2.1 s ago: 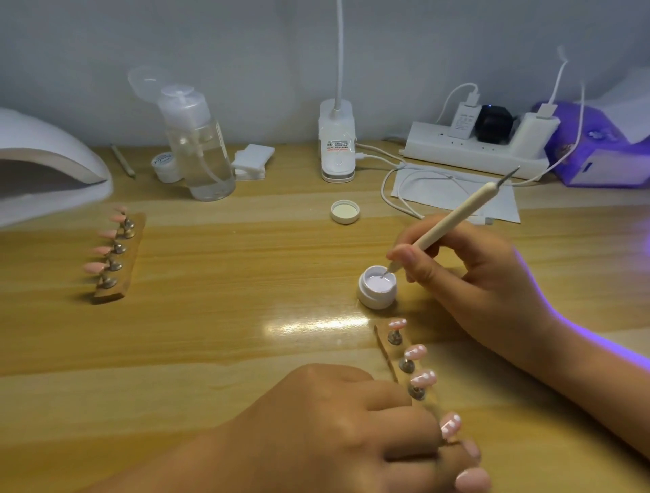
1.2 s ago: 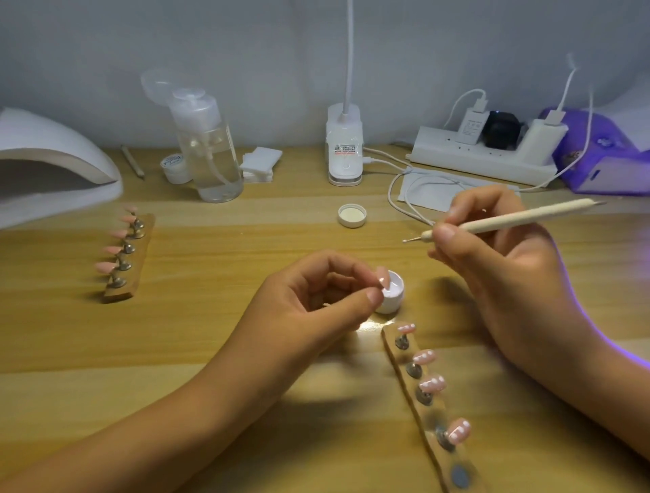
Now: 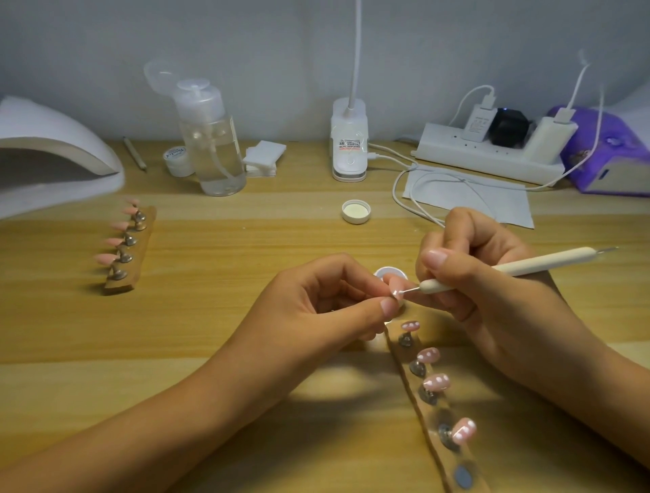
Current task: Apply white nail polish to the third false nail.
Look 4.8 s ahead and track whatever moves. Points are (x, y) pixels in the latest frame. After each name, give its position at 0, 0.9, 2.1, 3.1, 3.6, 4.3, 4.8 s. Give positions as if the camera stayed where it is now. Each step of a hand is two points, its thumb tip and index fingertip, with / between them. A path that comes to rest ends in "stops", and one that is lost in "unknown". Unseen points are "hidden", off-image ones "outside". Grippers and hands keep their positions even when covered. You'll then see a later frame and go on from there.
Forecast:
cream dotting tool: (508, 269) (507, 269) (480, 221) (493, 216) (497, 244) (509, 255) (503, 262)
pink false nail on metal stand: (397, 292) (396, 292) (371, 263) (376, 263) (390, 288) stops
left hand: (398, 314)/(396, 308) (399, 313)/(398, 309) (381, 281)/(386, 268) (389, 286)/(381, 270) (400, 307)/(398, 296) (402, 304)/(401, 296) (403, 309)/(399, 304)
right hand: (430, 260)/(464, 272) (429, 258)/(464, 273) (423, 238)/(405, 253) (441, 225)/(442, 225) (447, 216)/(459, 227) (437, 240)/(475, 258) (422, 261)/(472, 268)

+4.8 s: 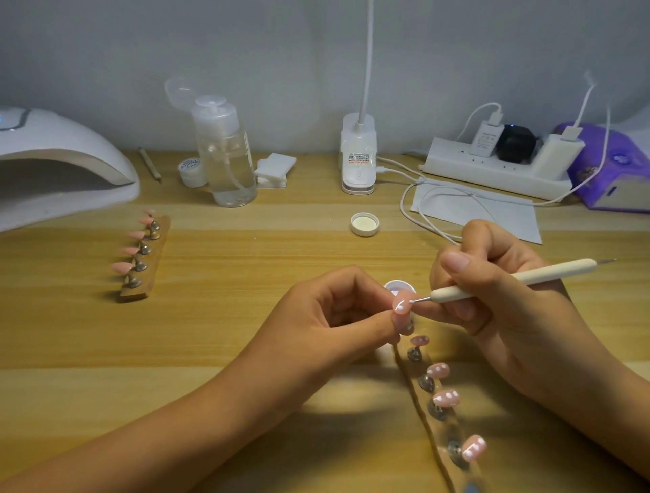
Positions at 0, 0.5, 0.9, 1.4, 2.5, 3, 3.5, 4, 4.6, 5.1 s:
cream dotting tool: (513, 281) (507, 287) (508, 286) (507, 285) (465, 255) (490, 241) (521, 265) (509, 276) (505, 281) (505, 282)
pink false nail on metal stand: (403, 305) (404, 308) (404, 309) (405, 309) (383, 273) (380, 274) (398, 298) (399, 302) stops
left hand: (413, 324)/(409, 320) (413, 330)/(412, 321) (414, 331)/(415, 323) (411, 330)/(412, 323) (388, 289)/(395, 277) (382, 287)/(394, 276) (407, 313)/(401, 310) (415, 320)/(407, 312) stops
right hand: (432, 277)/(481, 286) (429, 282)/(473, 288) (442, 275)/(475, 290) (443, 275)/(473, 288) (414, 270)/(406, 282) (430, 251)/(428, 256) (459, 238)/(490, 261) (432, 266)/(480, 278) stops

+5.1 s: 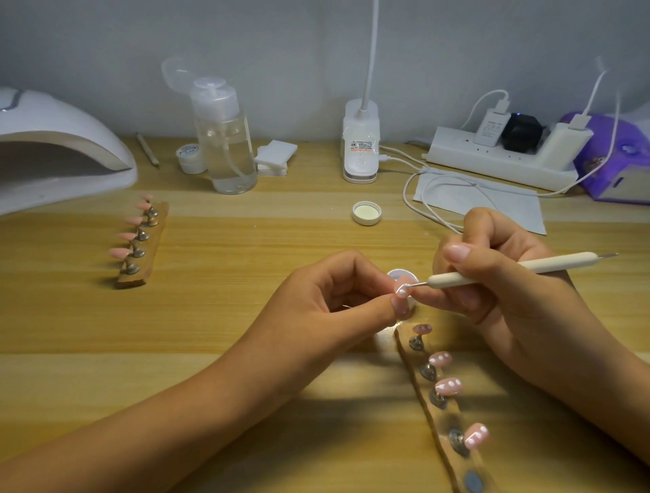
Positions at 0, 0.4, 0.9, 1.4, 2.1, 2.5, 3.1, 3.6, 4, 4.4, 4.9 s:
cream dotting tool: (512, 269) (513, 269) (514, 269) (518, 259) (473, 229) (461, 236) (516, 209) (542, 261) (536, 266) (532, 269) (530, 267)
pink false nail on metal stand: (403, 291) (403, 290) (404, 290) (406, 291) (392, 272) (393, 272) (402, 281) (408, 288) stops
left hand: (416, 308)/(411, 302) (423, 311)/(413, 303) (417, 309)/(412, 302) (417, 307)/(413, 302) (395, 288)/(405, 284) (397, 291)/(403, 282) (410, 298)/(410, 287) (407, 302)/(412, 295) (412, 305)/(418, 296) stops
right hand: (441, 254)/(485, 270) (439, 259)/(483, 267) (438, 257)/(484, 271) (453, 233)/(480, 260) (427, 248)/(416, 262) (412, 254)/(408, 270) (468, 231)/(478, 218) (463, 231)/(485, 251) (458, 248)/(489, 266) (444, 255)/(481, 268) (454, 251)/(484, 266)

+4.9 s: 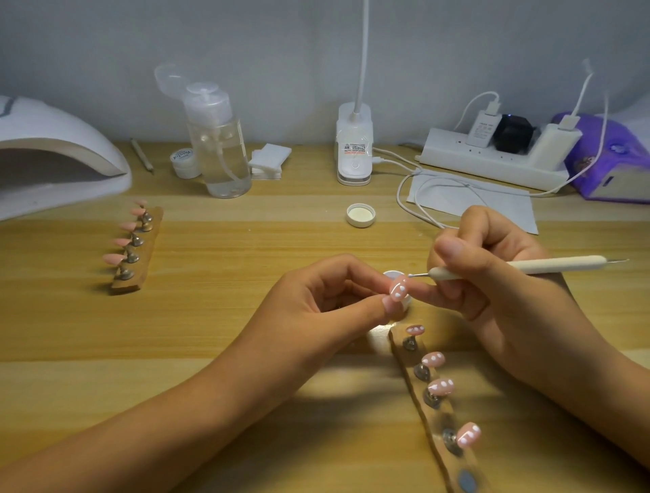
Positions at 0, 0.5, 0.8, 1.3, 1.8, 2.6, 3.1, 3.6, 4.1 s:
cream dotting tool: (518, 267) (514, 270) (514, 271) (513, 270) (514, 270) (529, 246) (467, 236) (453, 240) (537, 234)
pink false nail on metal stand: (399, 291) (398, 291) (397, 291) (398, 291) (398, 291) (400, 291) (381, 263) (380, 265) (395, 284)
left hand: (404, 309)/(410, 300) (403, 310)/(410, 299) (407, 311)/(404, 304) (405, 308)/(405, 301) (400, 311)/(405, 305) (406, 305)/(409, 300) (381, 283)/(397, 269) (380, 282)/(397, 269) (400, 300)/(403, 294)
right hand: (444, 252)/(474, 267) (432, 255)/(471, 268) (433, 257)/(470, 270) (431, 255)/(469, 269) (432, 252)/(467, 269) (462, 201)/(468, 230) (409, 258)/(407, 265) (406, 264)/(401, 271) (451, 233)/(481, 242)

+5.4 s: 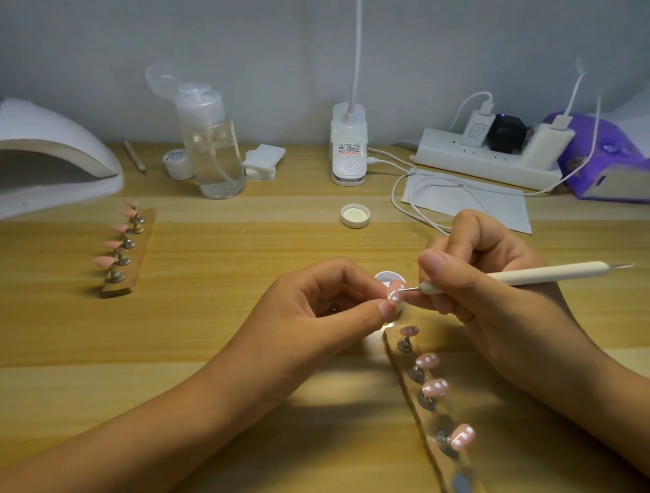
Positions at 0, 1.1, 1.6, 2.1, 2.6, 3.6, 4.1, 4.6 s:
cream dotting tool: (515, 278) (512, 274) (474, 224) (448, 240) (532, 259) (510, 280) stops
pink false nail on metal stand: (395, 294) (396, 294) (384, 275) (379, 272) (389, 286) (397, 295) stops
left hand: (399, 314)/(403, 308) (400, 314)/(403, 309) (381, 294)/(392, 288) (379, 291)/(390, 277) (393, 302)/(399, 293) (407, 319)/(403, 309) stops
right hand: (422, 265)/(457, 273) (430, 257)/(460, 274) (415, 245)/(406, 254) (402, 258)/(392, 269) (438, 239)/(477, 243) (432, 266)/(462, 278) stops

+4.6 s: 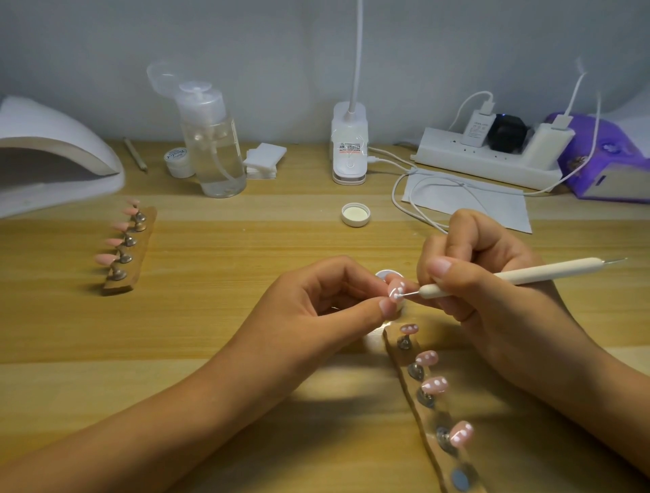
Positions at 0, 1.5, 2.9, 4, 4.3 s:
cream dotting tool: (511, 278) (512, 265) (504, 237) (468, 306) (458, 321)
pink false nail on metal stand: (396, 292) (397, 294) (370, 266) (469, 476) (469, 476)
left hand: (405, 313)/(404, 305) (400, 313)/(400, 305) (387, 281)/(375, 278) (418, 375)/(387, 402) (328, 233)/(346, 300)
right hand: (434, 266)/(464, 278) (429, 263)/(464, 269) (444, 226)/(433, 207) (466, 298)/(436, 266) (501, 364)/(454, 329)

